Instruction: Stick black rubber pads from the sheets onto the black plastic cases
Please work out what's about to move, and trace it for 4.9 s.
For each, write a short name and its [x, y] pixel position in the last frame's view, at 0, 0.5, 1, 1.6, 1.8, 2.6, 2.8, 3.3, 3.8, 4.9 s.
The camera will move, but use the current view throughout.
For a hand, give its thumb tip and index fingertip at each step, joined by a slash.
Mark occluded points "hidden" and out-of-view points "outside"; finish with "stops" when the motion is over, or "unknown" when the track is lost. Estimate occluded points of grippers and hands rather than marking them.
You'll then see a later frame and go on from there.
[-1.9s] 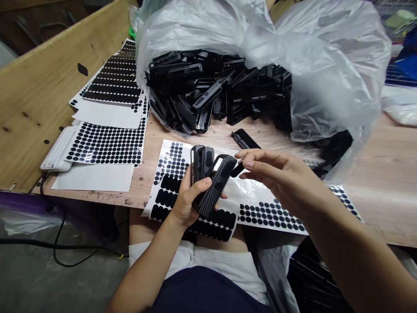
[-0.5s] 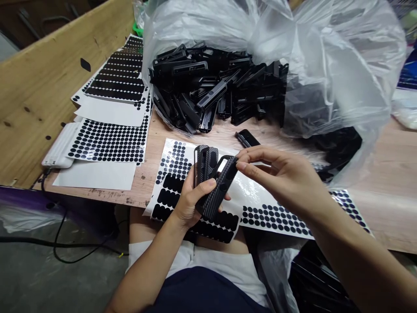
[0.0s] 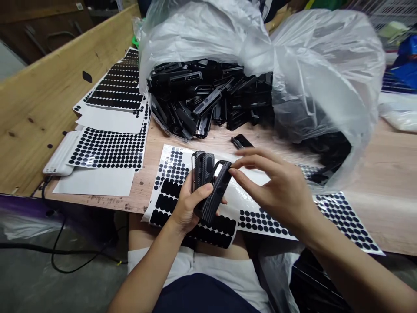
stack of black plastic cases: [208, 184] [210, 178] [202, 175] [206, 174] [208, 173] [205, 175] [204, 175] [206, 176] [196, 173] [208, 177]
black plastic case: [242, 143] [247, 146] [246, 177] [223, 189] [224, 188] [222, 189] [221, 190] [223, 193] [206, 182] [219, 192]
oblong black rubber pad: [225, 175] [220, 165] hidden hidden hidden hidden hidden hidden hidden hidden
left hand: [214, 182]/[210, 174] [212, 176]/[205, 168] [206, 172]/[200, 165] [222, 188]/[204, 163] [221, 184]/[203, 161] [220, 186]/[205, 166] [220, 187]/[205, 165] [221, 188]/[204, 164] [201, 175]/[202, 165] [217, 186]/[209, 168]
right hand: [230, 169]/[229, 168] [241, 147]/[247, 148] [260, 169]/[240, 174] [260, 180]/[262, 182] [278, 203]/[281, 207] [222, 192]/[229, 191] [219, 190]/[228, 192] [221, 186]/[234, 177] [211, 196]/[215, 200] [232, 169]/[238, 173]

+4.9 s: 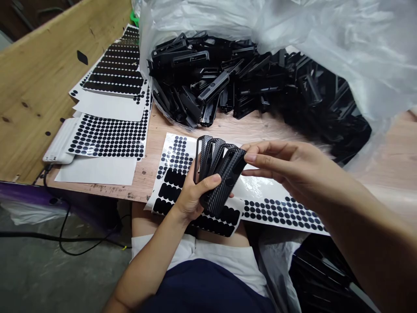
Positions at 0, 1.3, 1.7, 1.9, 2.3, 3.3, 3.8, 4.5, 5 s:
stack of black plastic cases: [214, 165] [326, 224] [374, 298] hidden hidden hidden hidden hidden hidden
black plastic case: [225, 181] [342, 243] hidden hidden hidden hidden hidden hidden hidden
black plastic case: hidden hidden hidden hidden hidden [227, 176] [217, 171] stops
left hand: [223, 175]/[214, 157] [231, 170]/[218, 146] [226, 166]/[220, 154] [220, 164]/[214, 155] [210, 163]/[210, 156] [227, 171]/[229, 163] [221, 170]/[221, 157] [225, 175]/[223, 155] [224, 175]/[223, 155]
right hand: [242, 156]/[246, 161] [324, 217]/[300, 178] [359, 255]/[347, 237] [361, 212]/[333, 212] [247, 101]/[254, 94] [250, 208]/[241, 186] [270, 198]/[267, 201] [225, 172]/[230, 177] [222, 172]/[227, 178]

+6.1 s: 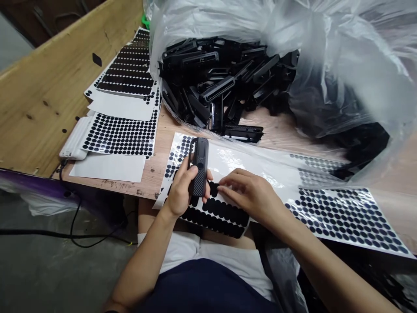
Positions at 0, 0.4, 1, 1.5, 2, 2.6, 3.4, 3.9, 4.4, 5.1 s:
black plastic case: [199, 167] [200, 167] [205, 173] [205, 173] [204, 173] [204, 174] [191, 163] [180, 159] [179, 162] [176, 159]
black plastic case: [243, 133] [243, 133] [243, 133] [243, 133] [243, 133] [243, 133] [252, 131] [196, 160] [190, 170] [187, 169]
oblong black rubber pad: [216, 191] [228, 175] [212, 156] [212, 157] [212, 158] [212, 159] [193, 146] hidden hidden hidden
left hand: [199, 162]/[203, 161] [194, 163]/[207, 164] [203, 169]/[216, 165] [203, 170]/[216, 166] [204, 169]/[216, 165] [203, 169]/[215, 169] [196, 160]/[202, 171] [201, 165]/[199, 161] [185, 160]/[197, 157] [179, 154]/[197, 166]
right hand: [220, 186]/[220, 187] [228, 171]/[232, 174] [213, 151]/[220, 156] [213, 152]/[221, 157] [217, 151]/[218, 154] [220, 152]/[216, 153] [255, 134]/[249, 131] [210, 179]/[201, 151] [200, 169]/[200, 162] [199, 155]/[203, 159]

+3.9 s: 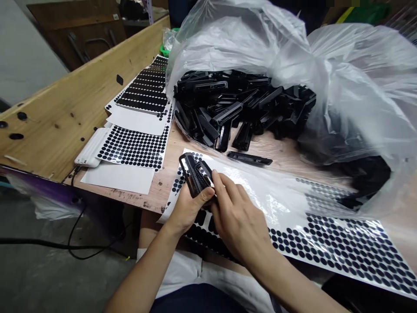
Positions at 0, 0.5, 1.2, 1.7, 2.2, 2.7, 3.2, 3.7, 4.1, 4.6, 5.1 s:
black plastic case: [207, 178] [202, 187] [199, 186] [207, 189] [206, 189] [206, 189] [206, 190] [204, 189] [204, 191] [210, 198] [209, 198]
oblong black rubber pad: hidden hidden hidden hidden hidden hidden hidden hidden [231, 196] [218, 181] [217, 181]
left hand: [213, 184]/[210, 179] [198, 177]/[208, 174] [193, 172]/[208, 184] [201, 177]/[206, 174] [200, 176]/[206, 175] [200, 176]/[206, 178] [199, 176]/[205, 177] [199, 175]/[207, 183] [198, 176]/[208, 182] [206, 183]/[212, 180] [206, 183]/[212, 179]
right hand: [220, 198]/[212, 170] [212, 188]/[211, 180] [209, 173]/[212, 177] [204, 187]/[212, 191] [202, 188]/[211, 193] [202, 188]/[210, 193] [202, 188]/[210, 194] [218, 183]/[221, 182] [232, 191]/[234, 193] [220, 176]/[225, 180] [218, 176]/[224, 181]

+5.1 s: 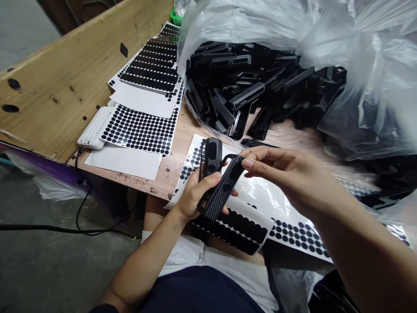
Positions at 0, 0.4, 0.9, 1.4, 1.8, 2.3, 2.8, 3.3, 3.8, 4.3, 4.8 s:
black plastic case: [210, 165] [211, 165] [211, 165] [209, 163] [203, 158] [199, 158] [188, 156] [184, 157] [189, 159] stops
black plastic case: [223, 187] [222, 188] [222, 188] [224, 185] [218, 179] [216, 172] [199, 161] [195, 159] [202, 160] stops
black plastic case: [261, 145] [261, 145] [261, 145] [261, 145] [261, 146] [257, 191] [209, 172] [207, 168] [216, 171] stops
oblong black rubber pad: [236, 169] [235, 169] [235, 169] [234, 168] [226, 158] hidden hidden hidden hidden hidden hidden
left hand: [222, 171]/[226, 166] [223, 170]/[226, 165] [224, 170]/[226, 165] [224, 169]/[225, 171] [214, 161]/[223, 164] [216, 172]/[222, 172] [206, 169]/[212, 161] [205, 166]/[210, 157] [215, 168]/[216, 166] [214, 169]/[215, 163] [215, 169]/[215, 167]
right hand: [240, 163]/[242, 170] [238, 162]/[240, 167] [241, 163]/[241, 167] [240, 164]/[243, 146] [254, 144]/[263, 147] [264, 192]/[237, 170] [221, 137]/[219, 141] [214, 145]/[213, 148] [222, 174]/[228, 176] [218, 173]/[225, 177] [214, 172]/[226, 181]

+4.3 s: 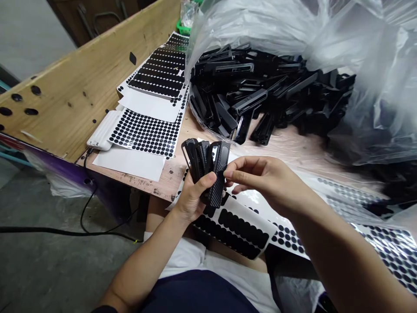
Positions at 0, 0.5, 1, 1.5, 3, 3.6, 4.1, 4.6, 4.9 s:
black plastic case: [192, 161] [193, 161] [195, 162] [198, 161] [208, 165] [205, 165] [265, 184] hidden hidden
black plastic case: [205, 163] [206, 162] [208, 164] [209, 163] [217, 168] [214, 167] [274, 198] hidden hidden
black plastic case: [218, 174] [219, 175] [219, 176] [219, 175] [223, 184] [220, 184] [286, 213] hidden hidden
oblong black rubber pad: hidden hidden hidden [234, 205] [236, 167] [234, 165] hidden hidden hidden
left hand: [216, 171]/[217, 165] [217, 172]/[217, 169] [219, 173]/[218, 168] [216, 169]/[226, 171] [224, 179]/[231, 174] [220, 177]/[224, 175] [241, 185]/[223, 149] [234, 168]/[230, 161] [229, 169]/[225, 163]
right hand: [220, 174]/[226, 179] [216, 173]/[227, 183] [223, 167]/[239, 163] [246, 200]/[246, 205] [243, 163]/[244, 166] [232, 170]/[240, 139] [292, 186]/[279, 158] outside [356, 181]/[338, 175]

